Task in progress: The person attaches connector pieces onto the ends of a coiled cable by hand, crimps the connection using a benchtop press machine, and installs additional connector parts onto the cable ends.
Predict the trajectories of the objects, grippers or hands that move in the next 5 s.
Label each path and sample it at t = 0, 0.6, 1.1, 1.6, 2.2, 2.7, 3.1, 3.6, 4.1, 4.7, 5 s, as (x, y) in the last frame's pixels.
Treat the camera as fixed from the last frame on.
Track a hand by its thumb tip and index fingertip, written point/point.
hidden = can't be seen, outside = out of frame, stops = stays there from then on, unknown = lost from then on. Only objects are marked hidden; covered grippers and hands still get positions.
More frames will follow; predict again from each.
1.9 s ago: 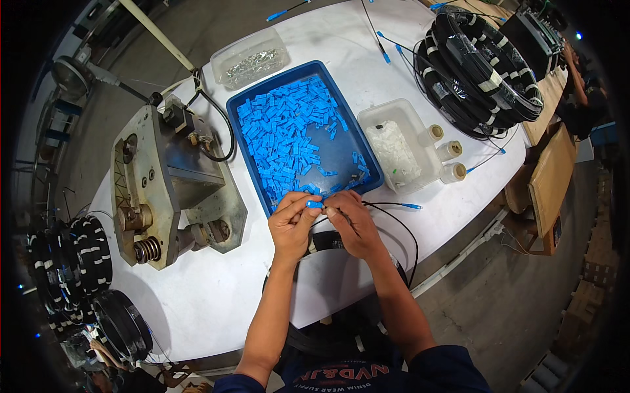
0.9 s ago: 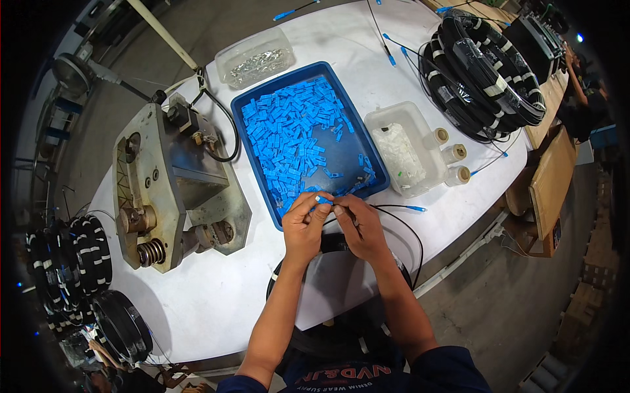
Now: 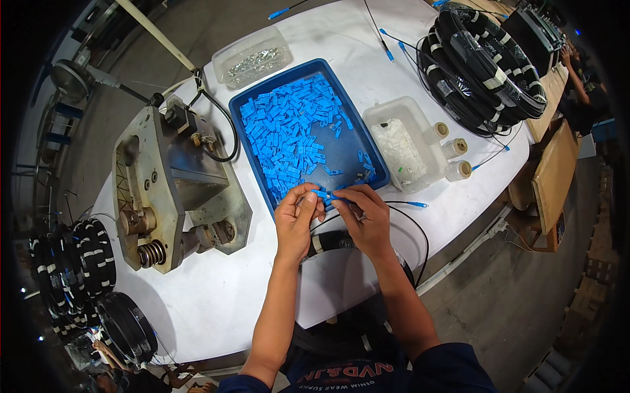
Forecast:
coiled black cable with tape bands: (341, 290) (341, 289) (342, 289) (342, 289) (342, 289) (341, 289) (341, 288) (341, 288) (342, 289) (362, 292) (354, 287)
blue connector housing: (322, 195) (323, 196) (324, 197) (325, 197) (324, 197) (324, 197) (325, 198) (325, 198) (325, 201) (321, 201) (375, 186)
left hand: (312, 195)/(318, 188) (314, 196)/(320, 189) (316, 195)/(322, 190) (319, 196)/(323, 191) (318, 197)/(321, 192) (318, 197)/(322, 192) (323, 200)/(325, 195) (324, 201)/(325, 193) (329, 207)/(329, 197) (328, 204)/(334, 194) (369, 192)/(375, 180)
right hand: (336, 204)/(337, 193) (335, 203)/(337, 193) (335, 204)/(337, 193) (336, 204)/(339, 194) (337, 205)/(338, 196) (337, 204)/(339, 194) (338, 204)/(340, 196) (337, 204)/(339, 196) (333, 208)/(340, 203) (339, 209)/(347, 200) (369, 209)/(374, 199)

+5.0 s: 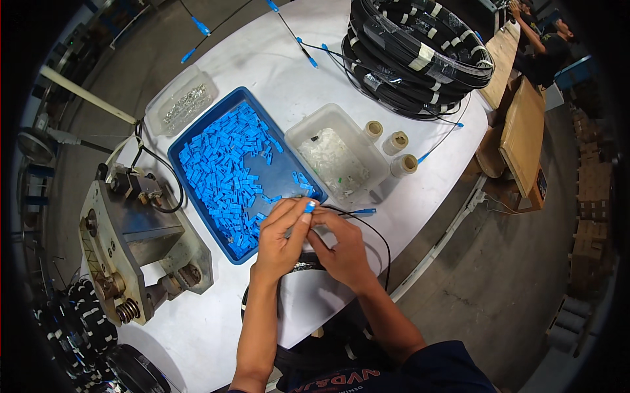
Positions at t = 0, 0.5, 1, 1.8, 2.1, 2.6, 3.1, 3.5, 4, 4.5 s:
coiled black cable with tape bands: (310, 309) (316, 298) (317, 287) (320, 285) (321, 285) (318, 291) (315, 293) stops
blue connector housing: (310, 207) (323, 211) (322, 212) (319, 211) (321, 210) (323, 212) (313, 225) (317, 223) stops
small translucent dust cap: hidden hidden hidden hidden hidden (332, 180) (323, 218) stops
left hand: (305, 214)/(310, 200) (319, 218)/(324, 203) (318, 218)/(324, 203) (317, 217)/(322, 202) (319, 216)/(323, 203) (318, 217)/(322, 204) (310, 228)/(313, 214) (314, 229)/(315, 218) stops
right hand: (310, 230)/(312, 220) (353, 179)/(343, 166) (345, 178)/(330, 173) (342, 188)/(326, 181) (337, 188)/(331, 185) (341, 179)/(339, 175) (326, 226)/(332, 215) (327, 220)/(334, 210) (329, 221)/(330, 212) (329, 220)/(326, 209)

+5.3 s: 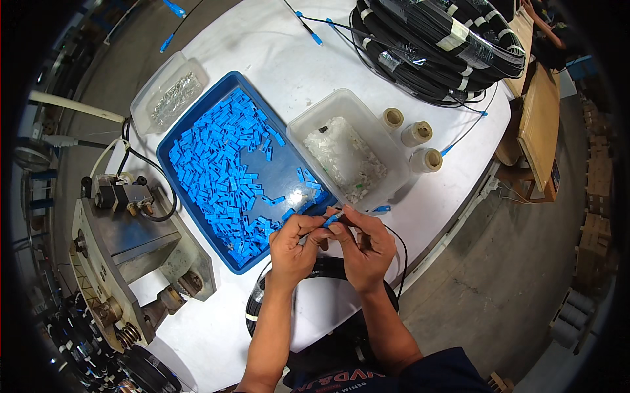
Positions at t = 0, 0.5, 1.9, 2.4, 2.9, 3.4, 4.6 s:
coiled black cable with tape bands: (322, 312) (321, 313) (320, 315) (322, 304) (296, 322) (273, 334) (197, 358)
blue connector housing: (332, 219) (331, 218) (283, 254) (236, 265) (190, 282) (175, 289) (259, 383)
left hand: (326, 227)/(319, 223) (326, 228)/(319, 223) (283, 258)/(288, 246) (239, 269)/(251, 262) (238, 341)/(233, 324) (237, 344)/(221, 342) (200, 366)/(163, 377)
right hand: (331, 229)/(343, 208) (329, 227)/(340, 207) (340, 263)/(370, 210) (340, 259)/(350, 229) (298, 274)/(304, 250) (282, 300)/(288, 281) (214, 346)/(184, 340)

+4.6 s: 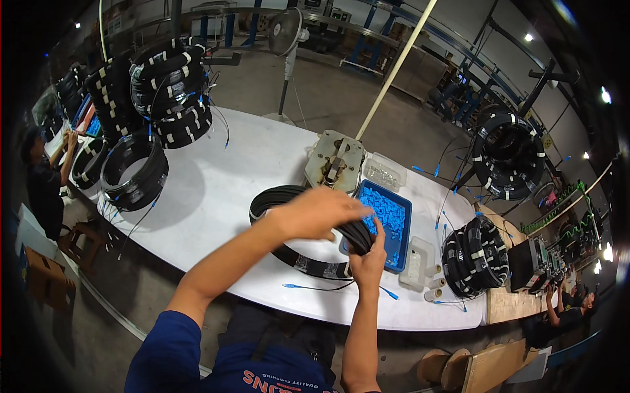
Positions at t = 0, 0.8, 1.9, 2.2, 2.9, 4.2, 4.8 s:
blue connector housing: (289, 286) (266, 312) (258, 307) stops
left hand: (333, 234)/(370, 211) (278, 202)/(273, 199) (261, 224)/(267, 230) (254, 221)/(268, 228) (244, 233)/(268, 240) (265, 241)/(272, 246) (265, 243)/(270, 241)
right hand: (349, 240)/(370, 222) (352, 237)/(360, 233) (343, 254)/(344, 255) (342, 255)/(345, 254) (350, 269)/(349, 264) (339, 271)/(342, 266) (335, 271)/(336, 267)

